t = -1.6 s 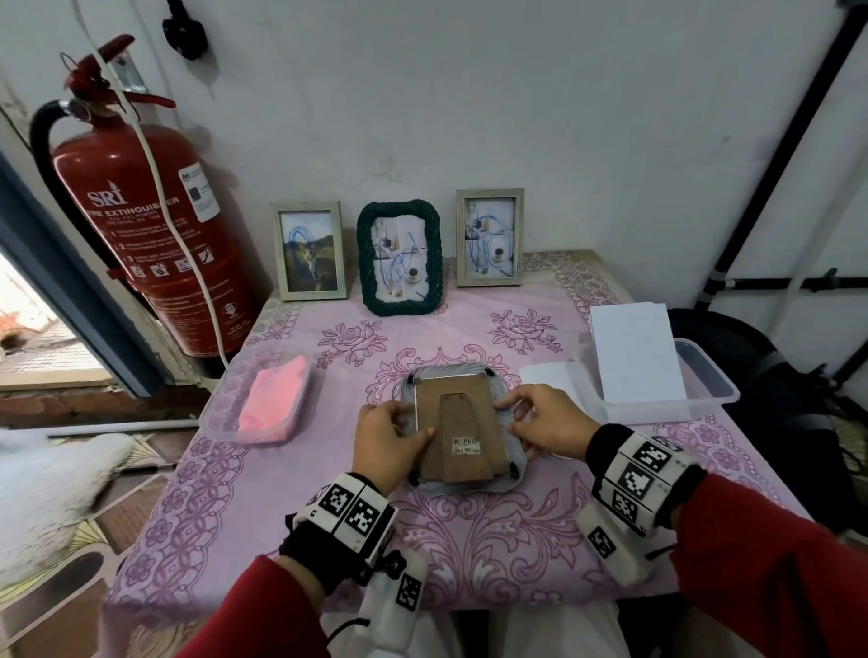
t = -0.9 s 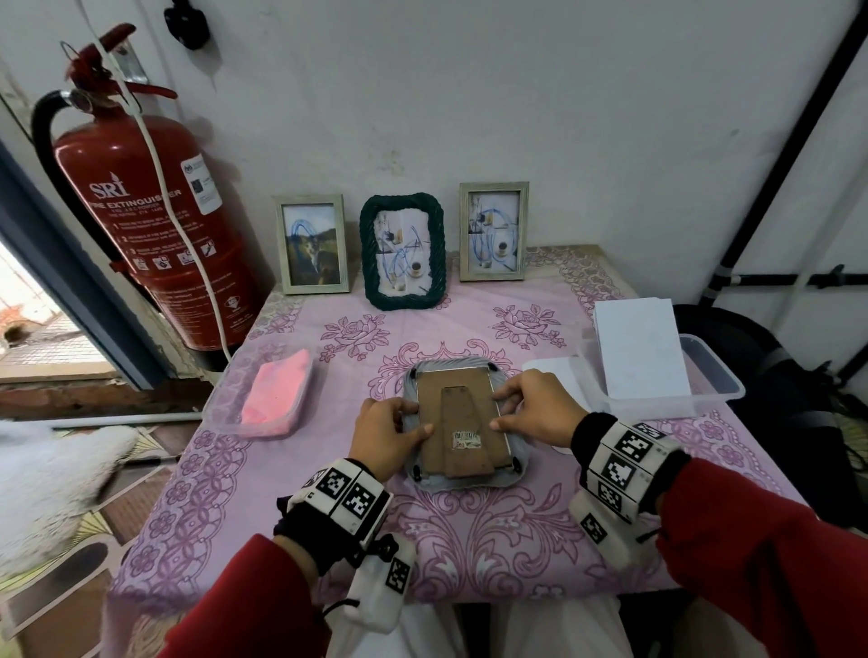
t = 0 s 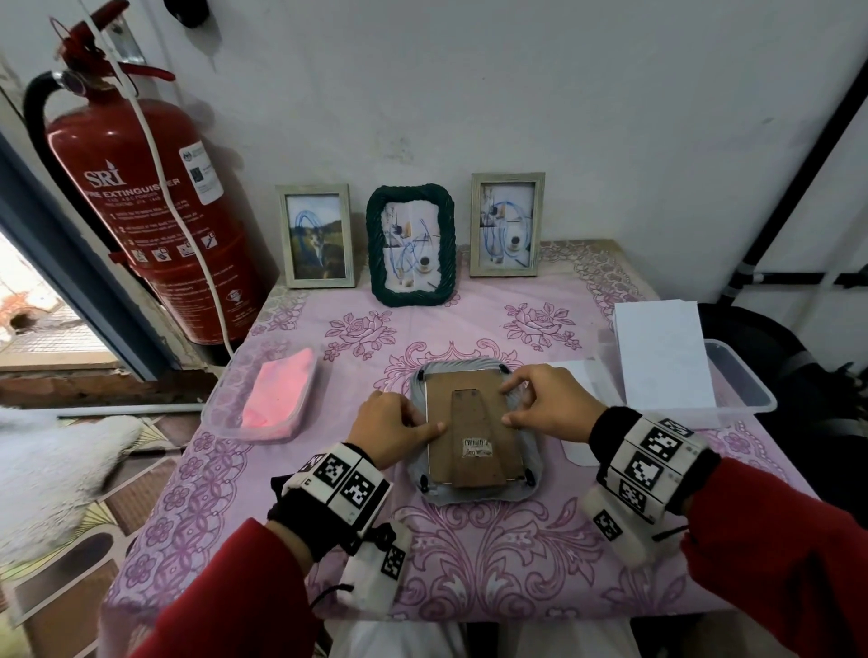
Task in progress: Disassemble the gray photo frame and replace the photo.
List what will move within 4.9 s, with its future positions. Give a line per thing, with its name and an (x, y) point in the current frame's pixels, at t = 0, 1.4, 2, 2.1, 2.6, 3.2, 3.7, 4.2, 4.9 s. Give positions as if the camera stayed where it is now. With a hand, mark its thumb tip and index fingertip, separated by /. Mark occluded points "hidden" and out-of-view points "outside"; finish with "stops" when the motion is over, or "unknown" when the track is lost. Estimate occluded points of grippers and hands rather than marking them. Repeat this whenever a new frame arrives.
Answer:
left hand: (441, 417)/(424, 429) (435, 409)/(420, 383) (435, 409)/(419, 378) (435, 409)/(421, 378) (433, 409)/(419, 380) (441, 465)/(420, 449) (452, 475)/(425, 470) stops
right hand: (503, 413)/(504, 387) (499, 402)/(503, 372) (500, 400)/(499, 371) (500, 402)/(500, 372) (501, 403)/(502, 373) (518, 457)/(514, 449) (511, 476)/(514, 454) (512, 483)/(514, 455) (514, 471)/(519, 444)

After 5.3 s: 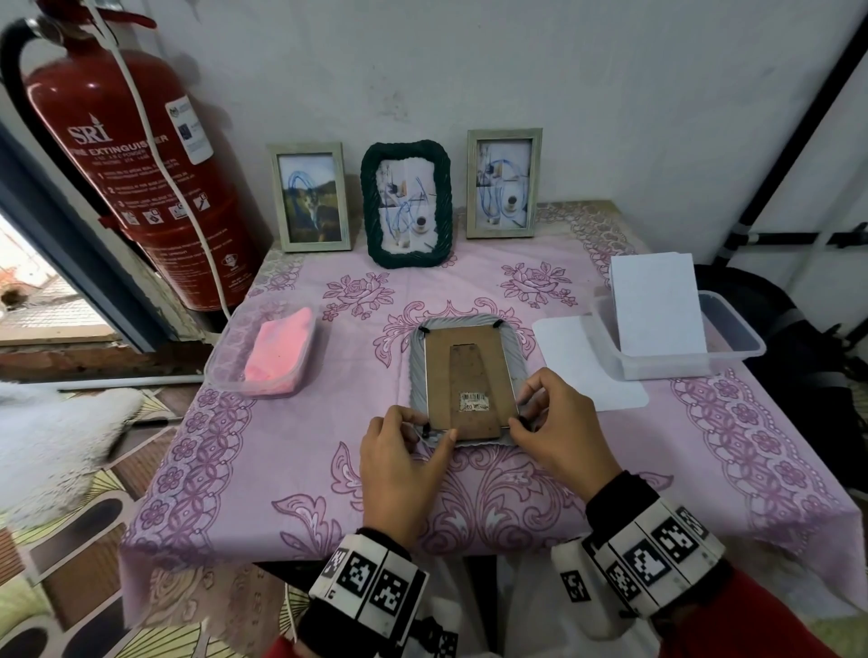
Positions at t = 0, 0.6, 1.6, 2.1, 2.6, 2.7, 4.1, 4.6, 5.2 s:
left hand: (453, 427)/(427, 417) (452, 428)/(429, 418) (452, 427)/(428, 424) (429, 426)/(429, 424) (429, 426)/(437, 414) (422, 426)/(436, 412) (426, 432)/(432, 425) stops
right hand: (511, 420)/(520, 404) (512, 431)/(518, 415) (522, 430)/(509, 400) (521, 429)/(519, 399) (519, 433)/(505, 412) (519, 431)/(508, 408) (521, 422)/(506, 391) (519, 421)/(505, 386) (483, 435)/(482, 401)

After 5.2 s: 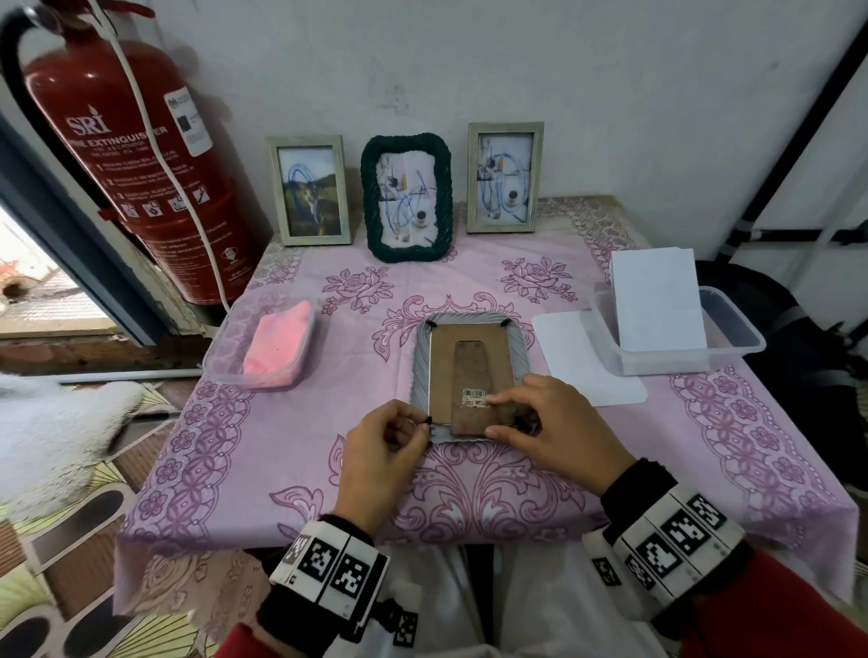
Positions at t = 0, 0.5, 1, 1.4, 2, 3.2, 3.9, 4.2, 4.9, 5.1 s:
gray photo frame: (472, 377) (472, 378) (481, 380) (485, 258) (483, 245) (450, 367) (450, 368) (449, 367) (454, 370) (456, 371)
pink cloth: (279, 342) (279, 342) (279, 342) (279, 342) (279, 342) (279, 342) (286, 338) (286, 335) (424, 304) (443, 341)
left hand: (424, 427)/(427, 421) (426, 423)/(421, 412) (425, 399)/(425, 388) (481, 352)/(492, 326) (414, 261)/(385, 208) (385, 330)/(389, 306) (291, 352)/(296, 326) (292, 346)/(297, 319) (413, 305)/(420, 280) (440, 349)/(435, 314)
right hand: (480, 429)/(480, 396) (480, 430)/(481, 398) (472, 375)/(466, 355) (477, 227)/(483, 205) (549, 208)/(553, 185) (481, 367)/(493, 327) stops

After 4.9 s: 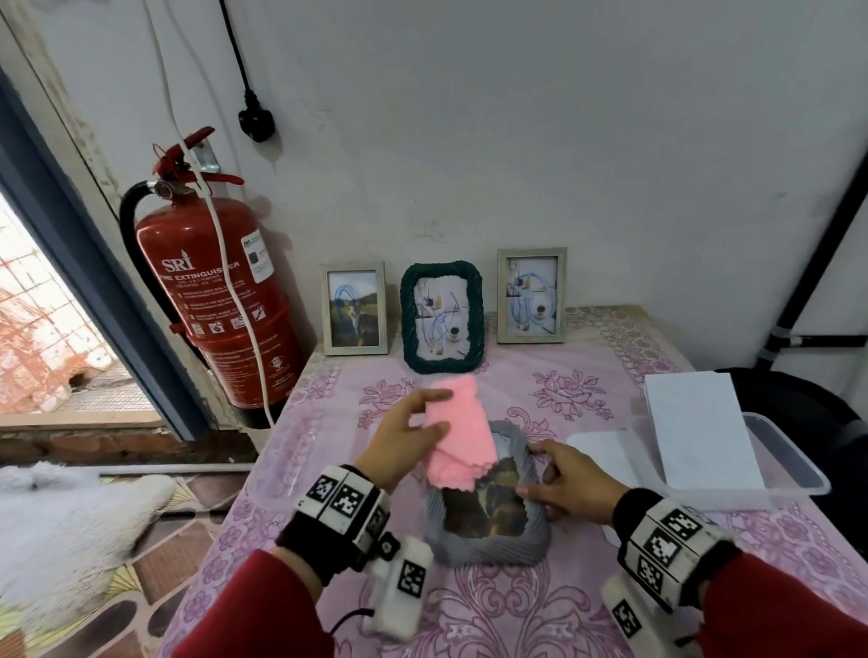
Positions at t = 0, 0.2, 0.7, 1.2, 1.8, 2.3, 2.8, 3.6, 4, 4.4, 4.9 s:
pink cloth: (460, 433) (478, 466) (472, 466) (459, 475) (477, 448) (486, 509) (486, 452) (503, 464) (465, 483) (503, 472) (464, 466)
left hand: (448, 430)/(455, 404) (475, 472)/(468, 433) (455, 527)/(439, 429) (455, 533)/(445, 433) (456, 535)/(442, 431) (457, 535)/(442, 429) (457, 536)/(443, 430) stops
right hand: (518, 491)/(526, 446) (518, 491)/(526, 445) (472, 444)/(473, 401) (462, 492)/(457, 493) (487, 461)/(470, 448) (493, 525)/(482, 532) (498, 463)/(491, 464) (502, 472)/(486, 462) (468, 498)/(453, 492) (502, 482)/(486, 468) (466, 481)/(444, 462)

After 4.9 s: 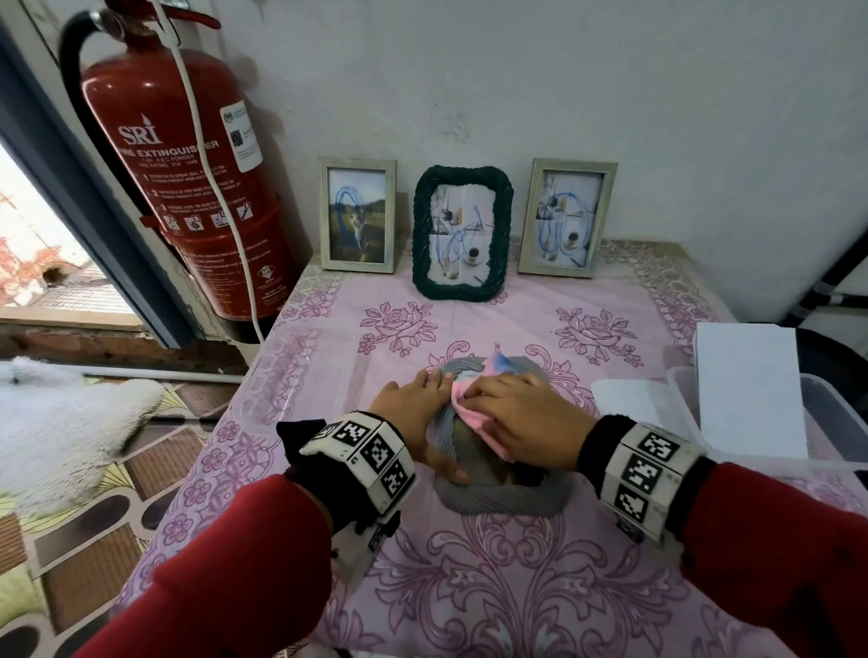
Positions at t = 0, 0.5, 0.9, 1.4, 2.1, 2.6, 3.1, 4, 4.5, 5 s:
pink cloth: (480, 407) (526, 432) (480, 403) (523, 458) (521, 393) (547, 416) (553, 410) (512, 418) (461, 406) (296, 349)
left hand: (462, 478)/(460, 370) (462, 479)/(454, 367) (462, 478)/(461, 371) (461, 478)/(455, 367) (463, 477)/(454, 367) (498, 416)/(480, 376) (524, 379)/(505, 373) (489, 352)/(490, 361) (436, 373)/(423, 338) (297, 349)/(309, 311)
right hand: (479, 421)/(454, 399) (529, 443)/(506, 428) (484, 413)/(462, 392) (534, 483)/(524, 486) (517, 412)/(500, 383) (574, 379)/(575, 368) (580, 382)/(570, 375) (520, 381)/(512, 386) (492, 360)/(492, 349) (521, 412)/(536, 381)

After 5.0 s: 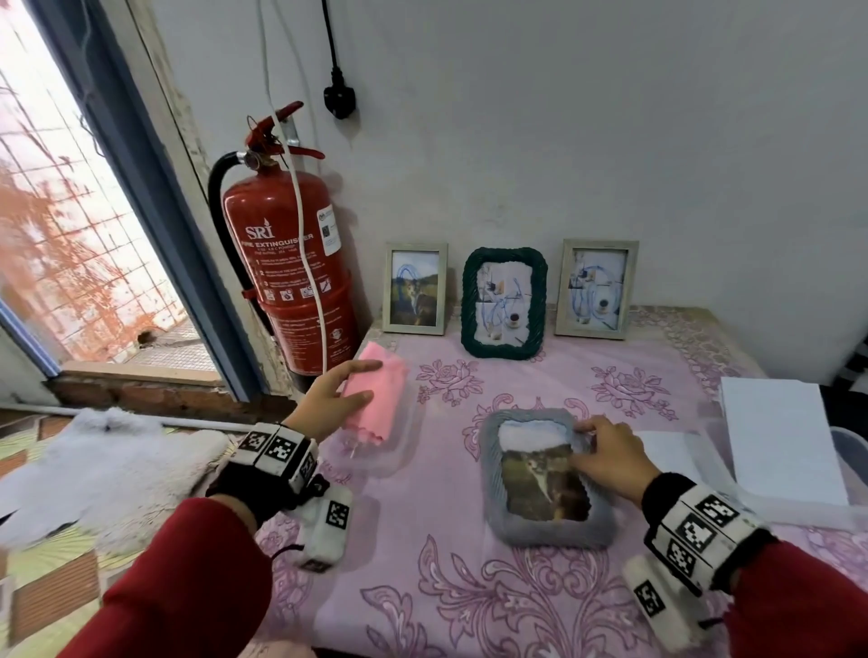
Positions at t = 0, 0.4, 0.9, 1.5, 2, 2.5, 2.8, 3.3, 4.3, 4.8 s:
gray photo frame: (545, 476) (546, 477) (546, 476) (544, 477) (544, 477) (556, 462) (581, 443) (624, 398) (706, 298) (714, 311)
pink cloth: (376, 392) (380, 413) (383, 426) (384, 429) (384, 429) (384, 429) (384, 429) (384, 429) hidden hidden
left hand: (372, 394)/(382, 364) (370, 413)/(379, 384) (393, 424)/(398, 393) (426, 378)/(428, 358) (495, 456)/(470, 425) (524, 448)/(505, 410) (544, 416)/(530, 381) (579, 360)/(567, 331) (666, 287)/(659, 264) (674, 301)/(670, 276)
right hand: (563, 457)/(576, 431) (558, 465)/(577, 427) (562, 465)/(578, 427) (563, 466)/(580, 427) (578, 476)/(591, 443) (583, 460)/(603, 427) (614, 429)/(627, 404) (663, 385)/(682, 361) (744, 262)/(747, 239) (756, 279)/(756, 263)

